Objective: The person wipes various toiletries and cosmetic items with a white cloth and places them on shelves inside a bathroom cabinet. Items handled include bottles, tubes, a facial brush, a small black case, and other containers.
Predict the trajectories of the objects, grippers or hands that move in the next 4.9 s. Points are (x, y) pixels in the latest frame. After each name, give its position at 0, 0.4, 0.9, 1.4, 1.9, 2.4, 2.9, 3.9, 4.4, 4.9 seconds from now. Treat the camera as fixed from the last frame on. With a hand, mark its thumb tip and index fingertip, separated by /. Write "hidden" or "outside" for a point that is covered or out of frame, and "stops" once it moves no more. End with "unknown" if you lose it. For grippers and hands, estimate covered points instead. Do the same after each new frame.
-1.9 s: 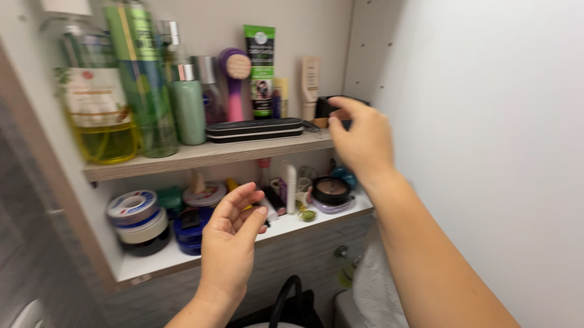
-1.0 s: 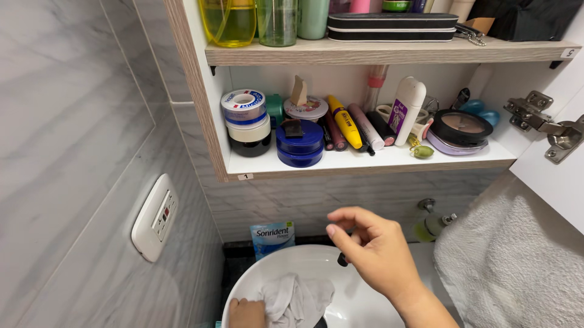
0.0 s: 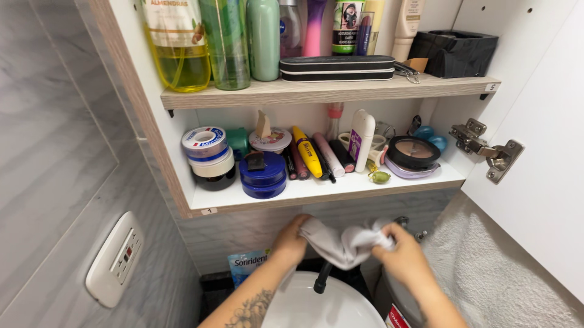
white cloth: (345, 242) (344, 263) (319, 285) stops
stacked round blue tins: (263, 174) (263, 174) (263, 174) (263, 174) (266, 188) (266, 191) (265, 196) (269, 319) (270, 317) outside
left hand: (303, 235)/(310, 218) (333, 272)/(328, 237) (262, 221)/(249, 199) (270, 200)/(258, 160) (261, 201)/(255, 162) (264, 206)/(260, 169) (255, 217)/(263, 181) outside/(271, 322) outside/(270, 321) outside
right hand: (375, 250)/(381, 237) (355, 273)/(360, 248) (295, 191)/(322, 155) (264, 185)/(298, 141) (263, 206)/(270, 162) (266, 210)/(269, 172) (272, 213)/(273, 185) (280, 319)/(282, 317) (275, 318)/(276, 313) outside/(280, 322)

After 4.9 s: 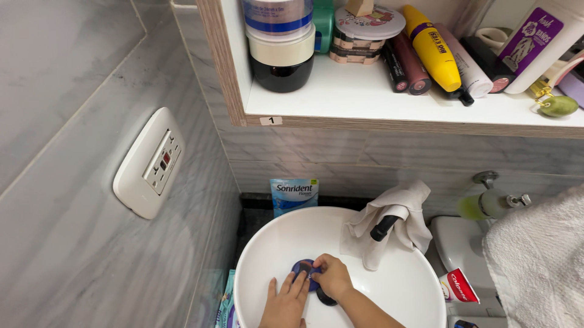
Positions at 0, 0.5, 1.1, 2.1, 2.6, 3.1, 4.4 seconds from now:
stacked round blue tins: (307, 274) (306, 279) hidden hidden hidden (308, 287) (308, 287)
stack of tape rolls and black jar: (280, 41) (280, 41) (280, 41) (271, 41) (276, 45) (336, 160) (316, 320)
left hand: (298, 324)/(305, 280) (303, 321)/(306, 279) (328, 251)/(313, 208) (258, 126)/outside (261, 137)/outside (363, 284)/(223, 92) outside/(302, 300)
right hand: (313, 277)/(316, 268) (313, 278)/(314, 265) (353, 223)/(362, 193) (249, 112)/outside (253, 104)/outside (317, 290)/(399, 135) outside/(324, 306)

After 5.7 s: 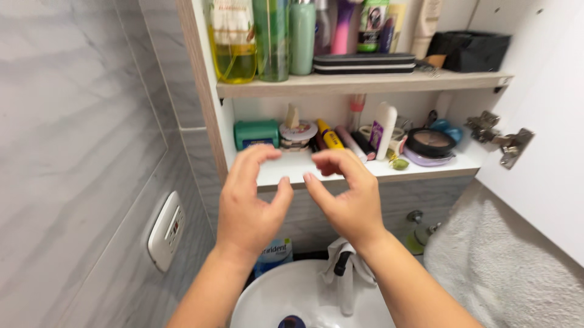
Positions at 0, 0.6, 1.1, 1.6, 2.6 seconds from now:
green Oral-Plus box: (256, 134) (263, 142) (269, 149) stops
left hand: (284, 181)/(274, 155) (266, 155)/(266, 120) (267, 158)/(263, 126) (269, 161)/(258, 127) (275, 166)/(260, 126)
right hand: (307, 179)/(316, 159) (274, 165)/(273, 126) (277, 161)/(273, 130) (278, 161)/(279, 136) (277, 154)/(270, 130)

